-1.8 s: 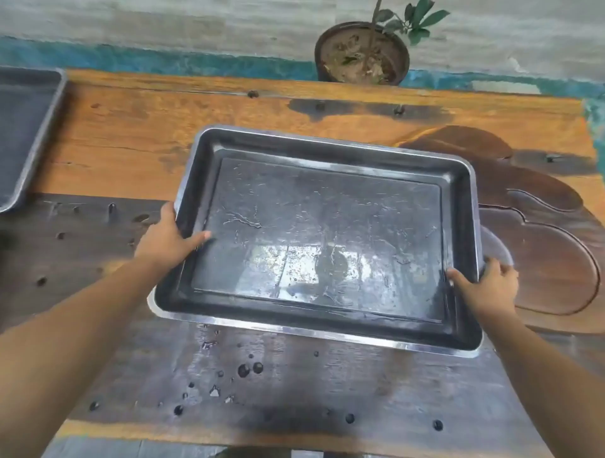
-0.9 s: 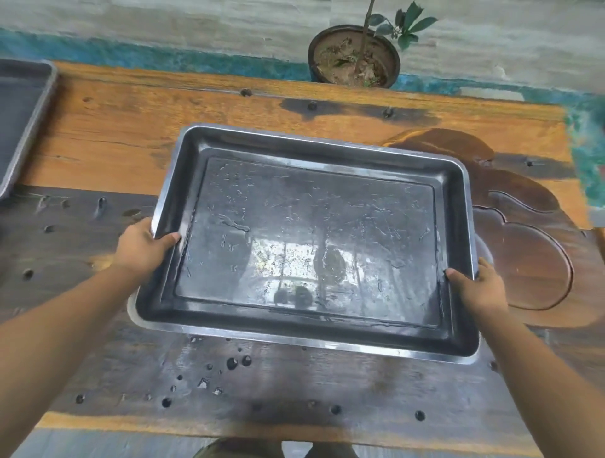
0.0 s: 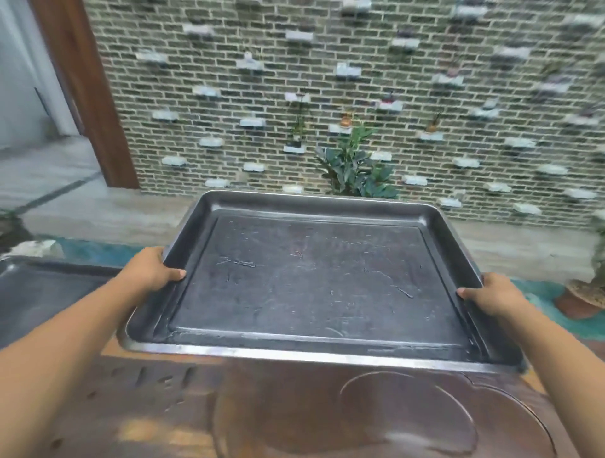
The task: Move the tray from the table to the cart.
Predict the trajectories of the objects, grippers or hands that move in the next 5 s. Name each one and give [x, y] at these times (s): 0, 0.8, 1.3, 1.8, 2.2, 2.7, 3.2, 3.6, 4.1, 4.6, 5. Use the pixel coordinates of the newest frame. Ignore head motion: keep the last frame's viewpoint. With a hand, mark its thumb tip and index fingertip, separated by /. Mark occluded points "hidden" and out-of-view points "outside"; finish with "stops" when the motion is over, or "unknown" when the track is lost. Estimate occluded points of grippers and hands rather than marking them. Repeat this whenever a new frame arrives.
deep dark steel tray: [320, 280] [261, 299] [102, 396] outside hidden hidden hidden hidden hidden hidden hidden
left hand: [186, 273]/[176, 266] [66, 352]/[26, 359] outside unknown
right hand: [458, 293]/[467, 295] [393, 272]/[404, 273] [284, 292]/[291, 287] [14, 403]/[26, 390] outside unknown

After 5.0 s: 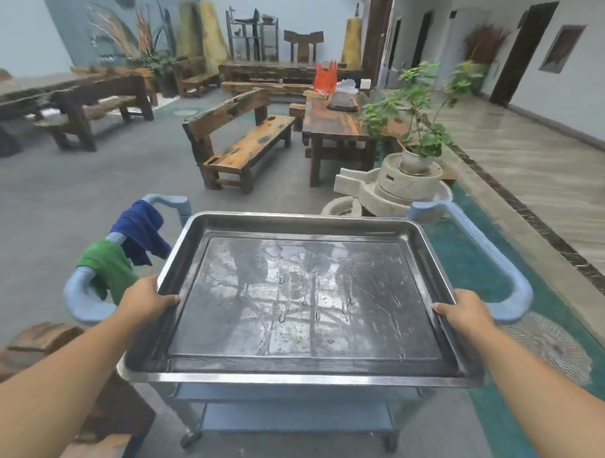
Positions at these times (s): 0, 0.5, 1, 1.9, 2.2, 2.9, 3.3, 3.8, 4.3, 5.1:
deep dark steel tray: [304, 297] [302, 269] [306, 271] [306, 266] [306, 264] [299, 262] [298, 264] [299, 265] [298, 268] [287, 261]
left hand: [179, 298]/[170, 291] [201, 279]/[186, 281] [213, 284]/[199, 286] [229, 310]/[218, 288] [242, 307]/[225, 286] [252, 312]/[235, 288] [255, 316]/[235, 292] [256, 319]/[234, 295] [254, 306]/[239, 291] [350, 253]/[354, 251]
right hand: [432, 306]/[441, 308] [407, 278]/[417, 280] [399, 282]/[407, 285] [379, 300]/[393, 273] [365, 303]/[377, 276] [360, 293]/[365, 265] [359, 290]/[362, 262] [359, 290]/[362, 262] [360, 282]/[363, 263] [418, 285]/[423, 286]

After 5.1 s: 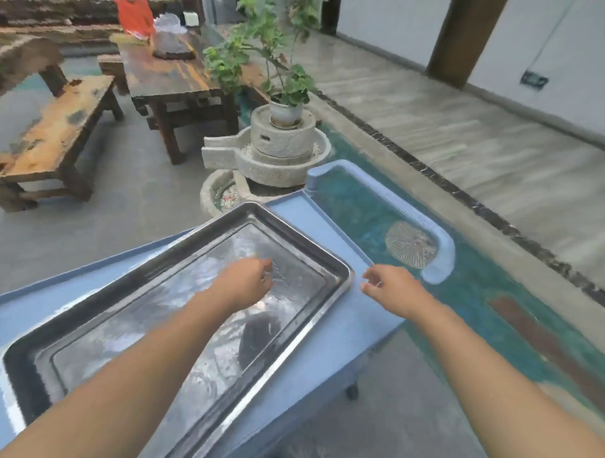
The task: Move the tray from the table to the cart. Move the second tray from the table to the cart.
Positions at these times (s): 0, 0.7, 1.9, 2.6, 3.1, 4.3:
left hand: [269, 276]/[270, 268] [602, 452]/[592, 425] unknown
right hand: [360, 285]/[363, 280] outside unknown

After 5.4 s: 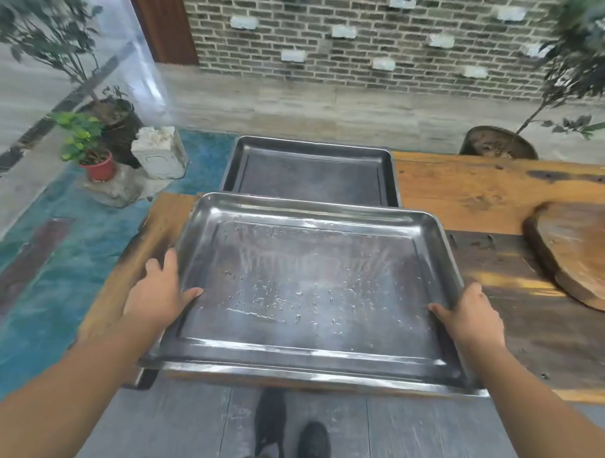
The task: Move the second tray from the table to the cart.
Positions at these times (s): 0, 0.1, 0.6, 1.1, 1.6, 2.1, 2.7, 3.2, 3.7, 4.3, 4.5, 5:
shiny silver steel tray: [317, 291] [321, 284] [404, 317] outside outside hidden hidden hidden hidden hidden hidden hidden
left hand: [200, 287]/[169, 257] [200, 281]/[169, 246] [299, 250]/[286, 209] [422, 362]/[429, 309] outside unknown
right hand: [430, 305]/[465, 304] [438, 301]/[476, 300] [556, 443]/outside outside unknown

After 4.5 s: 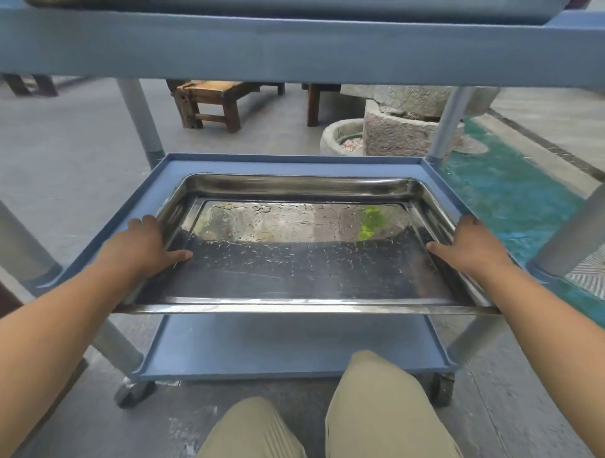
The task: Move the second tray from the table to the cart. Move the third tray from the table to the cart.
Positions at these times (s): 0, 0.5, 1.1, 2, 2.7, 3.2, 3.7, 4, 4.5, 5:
shiny silver steel tray: [305, 246] [307, 245] [293, 235] [290, 215] [292, 211] [287, 210] [289, 205] [287, 185] stops
left hand: [191, 256]/[147, 230] [212, 287]/[210, 266] [217, 290]/[214, 273] [239, 274]/[226, 261] [244, 267]/[231, 255] [247, 268]/[231, 240] [249, 270]/[231, 239] [203, 256]/[199, 230] unknown
right hand: [429, 246]/[464, 226] [411, 287]/[408, 263] [394, 285]/[394, 260] [386, 252]/[398, 244] [384, 241]/[409, 235] [384, 239]/[411, 233] [382, 245]/[405, 221] [394, 241]/[413, 228] outside unknown

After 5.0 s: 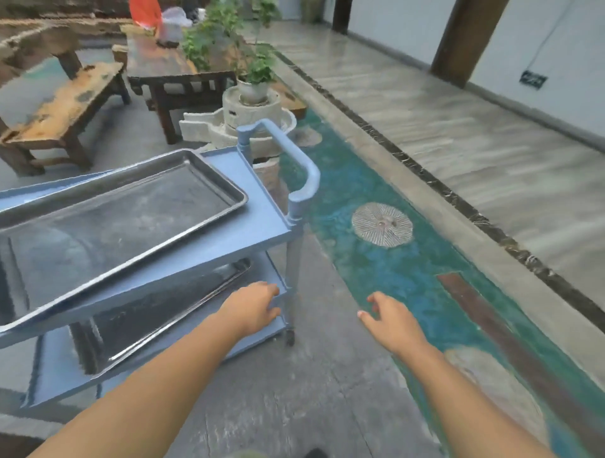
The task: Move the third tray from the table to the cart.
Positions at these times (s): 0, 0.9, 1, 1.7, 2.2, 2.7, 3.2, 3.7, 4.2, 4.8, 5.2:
left hand: [278, 307]/[274, 293] outside/[462, 454] outside unknown
right hand: [357, 311]/[367, 302] outside outside unknown

